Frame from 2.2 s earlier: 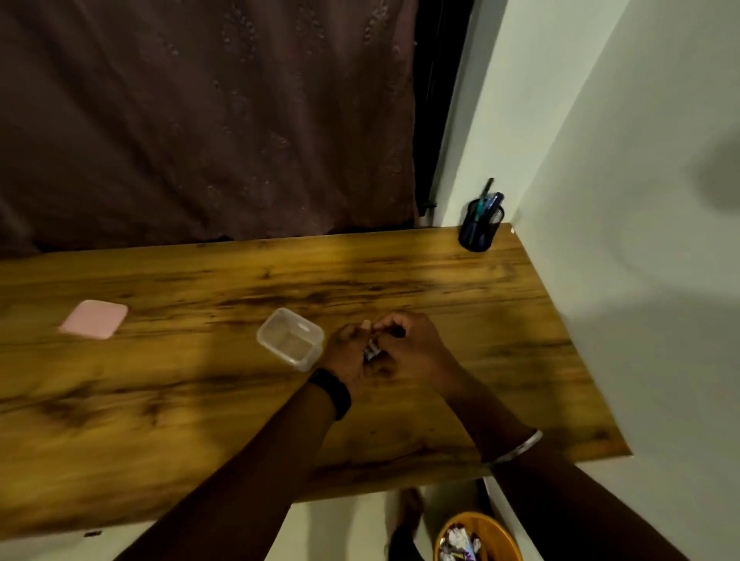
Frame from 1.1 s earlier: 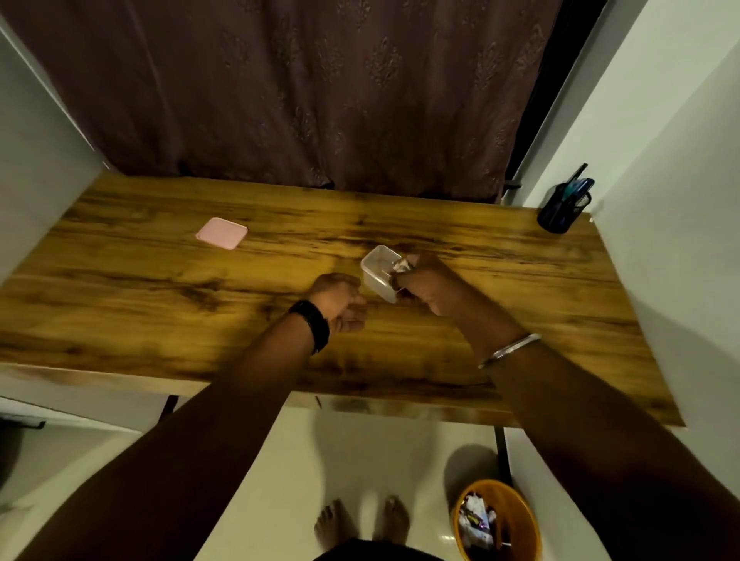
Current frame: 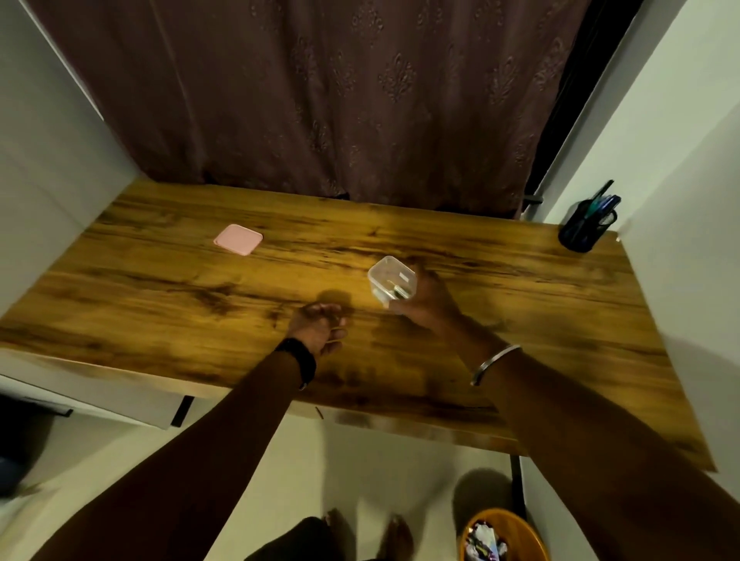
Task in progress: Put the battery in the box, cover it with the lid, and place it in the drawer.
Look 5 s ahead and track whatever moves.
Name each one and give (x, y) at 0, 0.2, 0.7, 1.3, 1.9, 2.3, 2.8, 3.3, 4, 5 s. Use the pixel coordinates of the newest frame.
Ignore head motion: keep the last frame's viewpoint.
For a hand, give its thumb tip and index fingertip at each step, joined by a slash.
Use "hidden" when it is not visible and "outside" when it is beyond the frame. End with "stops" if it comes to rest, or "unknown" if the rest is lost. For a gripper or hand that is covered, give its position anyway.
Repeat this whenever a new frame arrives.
clear plastic box: (392, 281) (382, 281) (279, 265) (265, 270) (265, 270) (265, 270) (265, 270) (268, 285) (271, 287) (255, 334)
pink lid: (238, 239) (238, 239) (238, 239) (238, 239) (246, 248) (253, 221) (281, 263) (265, 265) (267, 267) (249, 312)
bunch of white batteries: (397, 291) (394, 294) (332, 299) (321, 321) stops
left hand: (324, 313)/(340, 314) (312, 311)/(319, 299) (262, 283)/(252, 236) (227, 246)/(227, 229) (247, 254)/(242, 226) (256, 230)/(247, 218) (279, 292)/(285, 242) (253, 284)/(266, 240) (252, 285)/(260, 247) (236, 340)/(238, 291)
right hand: (385, 304)/(410, 273) (376, 300)/(396, 270) (283, 282)/(291, 246) (274, 236)/(293, 225) (304, 245)/(306, 233) (267, 241)/(272, 214) (264, 278)/(287, 232) (268, 282)/(281, 239) (275, 280)/(283, 246) (252, 314)/(263, 283)

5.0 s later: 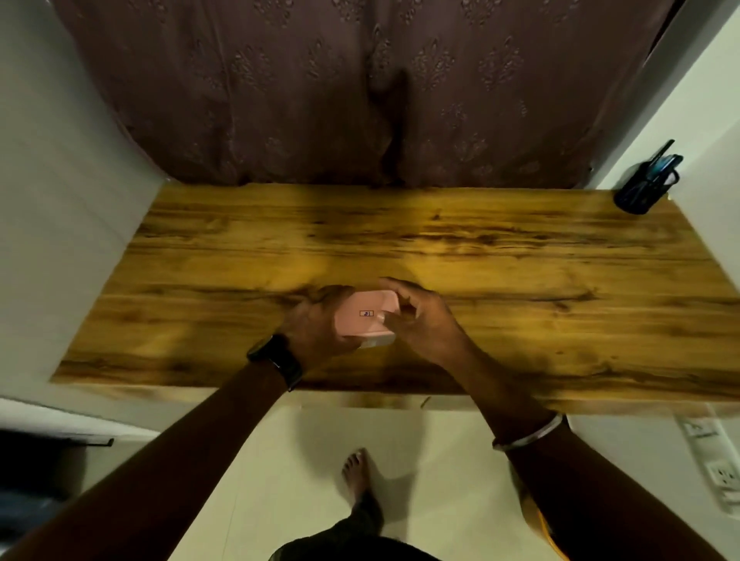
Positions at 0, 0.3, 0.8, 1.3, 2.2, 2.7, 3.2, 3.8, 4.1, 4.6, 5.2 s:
clear plastic box: (373, 335) (363, 413) (314, 439) (294, 422) (306, 384) (292, 376) (295, 364) (300, 353) stops
pink lid: (367, 313) (355, 392) (307, 420) (287, 402) (298, 366) (283, 355) (289, 331) (357, 347) (358, 358) (341, 375) (341, 375)
left hand: (364, 344)/(348, 293) (355, 429)/(333, 367) (309, 459)/(291, 394) (285, 437)/(264, 376) (298, 392)/(280, 341) (298, 389)/(279, 339) (296, 383)/(285, 342) (263, 387)/(257, 348) (252, 395)/(250, 363) (240, 433)/(239, 429) (265, 459)/(260, 449)
right hand: (379, 315)/(379, 281) (412, 383)/(411, 388) (371, 413)/(371, 409) (359, 413)/(358, 408) (322, 379)/(317, 372) (277, 375)/(285, 326) (265, 352)/(279, 311) (345, 366)/(371, 334) (350, 369)/(371, 341) (276, 433)/(274, 441) (296, 443)/(290, 442)

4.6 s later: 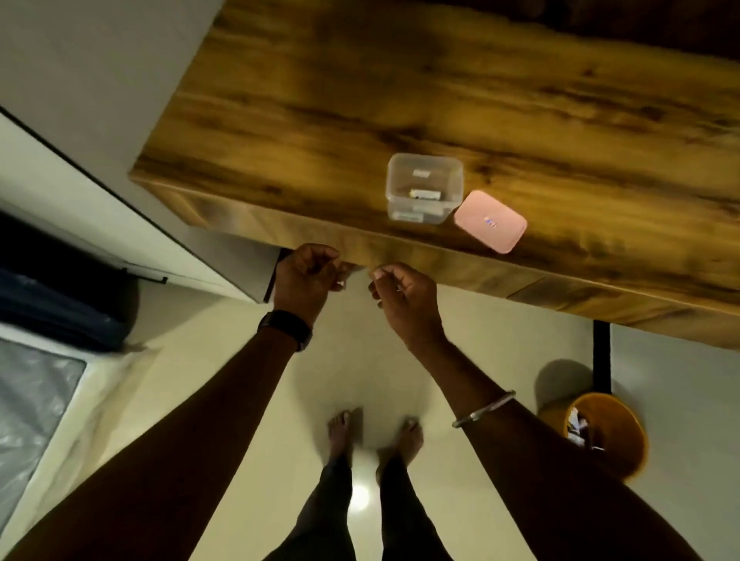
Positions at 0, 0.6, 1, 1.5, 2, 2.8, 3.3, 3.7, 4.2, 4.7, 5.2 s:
clear plastic box: (424, 187) (424, 187) (424, 187) (424, 187) (424, 187) (424, 187) (424, 187) (419, 185) (421, 186) (420, 187) (414, 202)
pink lid: (490, 221) (490, 221) (490, 221) (490, 221) (490, 221) (490, 221) (490, 221) (490, 221) (482, 206) (447, 130) (426, 161)
white battery: (342, 285) (342, 285) (342, 285) (341, 288) (320, 308) (286, 235) (436, 156) (432, 176) (427, 197) (428, 188) hidden
left hand: (338, 265)/(336, 262) (320, 319)/(315, 310) (323, 324)/(318, 316) (324, 329)/(322, 322) (307, 326)/(308, 320) (274, 245)/(271, 230) (423, 155)/(430, 143) (392, 165)/(402, 137) (408, 203)/(408, 140) (417, 192)/(411, 114) (405, 199)/(419, 135)
right hand: (379, 271)/(373, 281) (349, 312)/(342, 311) (343, 306)/(337, 295) (344, 303)/(341, 292) (322, 312)/(321, 308) (286, 240)/(284, 233) (441, 163)/(440, 142) (469, 167)/(463, 157) (470, 238)/(493, 183) (447, 175)/(447, 107) (427, 199)/(430, 125)

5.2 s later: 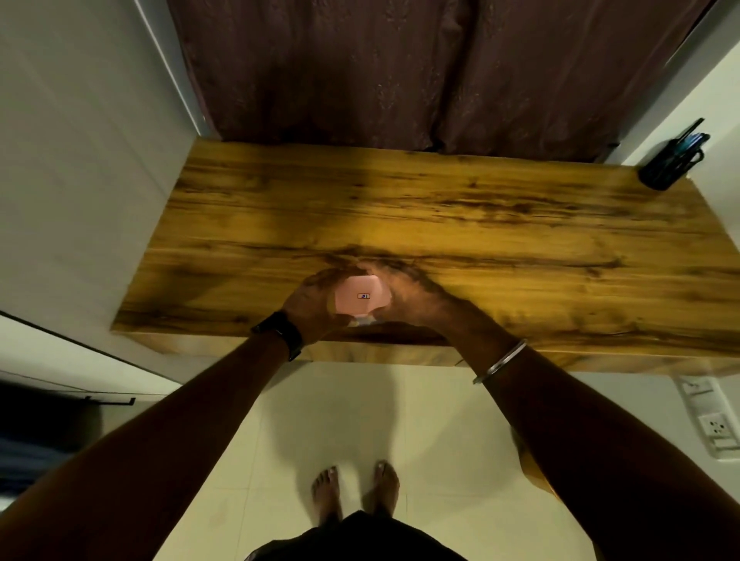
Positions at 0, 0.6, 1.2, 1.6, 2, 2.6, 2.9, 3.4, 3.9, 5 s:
clear plastic box: (362, 316) (366, 317) (372, 317) (381, 381) (367, 406) (361, 418) (365, 457) (384, 510) (366, 428) (366, 439)
pink lid: (363, 296) (366, 296) (373, 296) (381, 365) (368, 397) (361, 410) (367, 452) (384, 504) (367, 418) (366, 433)
wooden drawer: (303, 350) (303, 350) (303, 350) (303, 350) (303, 350) (315, 361) (303, 416) (303, 483) stops
left hand: (354, 321)/(355, 273) (357, 325)/(356, 272) (360, 323)/(355, 270) (367, 394)/(360, 338) (357, 424)/(351, 373) (351, 437)/(342, 386) (354, 482)/(348, 418) (375, 546)/(362, 466) (353, 451)/(347, 389) (332, 473)/(334, 480)
right hand: (370, 319)/(362, 264) (377, 317)/(373, 282) (382, 320)/(377, 267) (430, 358)/(424, 365) (421, 373)/(393, 381) (423, 365)/(390, 364) (427, 417)/(392, 412) (385, 508)/(370, 520) (391, 407)/(389, 388) (395, 466)/(391, 471)

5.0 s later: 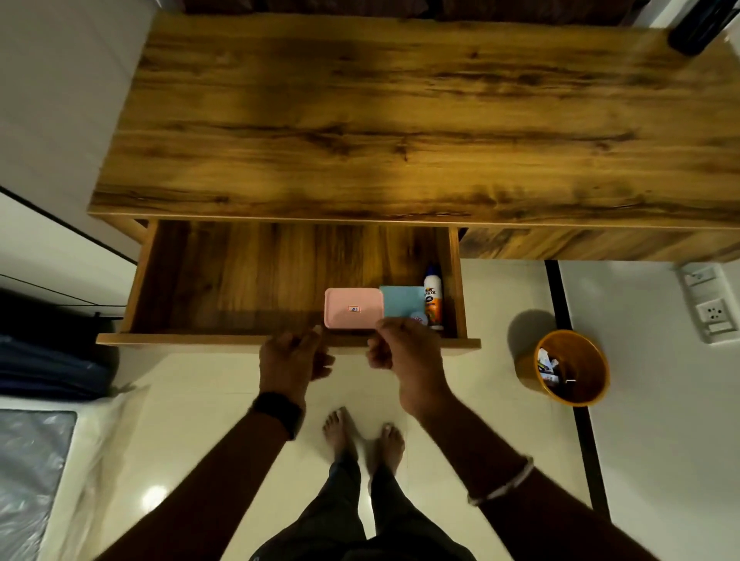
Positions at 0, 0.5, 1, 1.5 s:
clear plastic box: (354, 315) (354, 315) (355, 243) hidden
pink lid: (354, 309) (354, 309) (355, 237) hidden
wooden drawer: (289, 341) (290, 331) (294, 268) (289, 233)
left hand: (318, 331)/(320, 338) (307, 336)/(314, 336) (312, 267)/(316, 269) (316, 234)/(318, 226)
right hand: (380, 326)/(376, 331) (391, 332)/(381, 335) (390, 267)/(379, 272) (384, 232)/(377, 231)

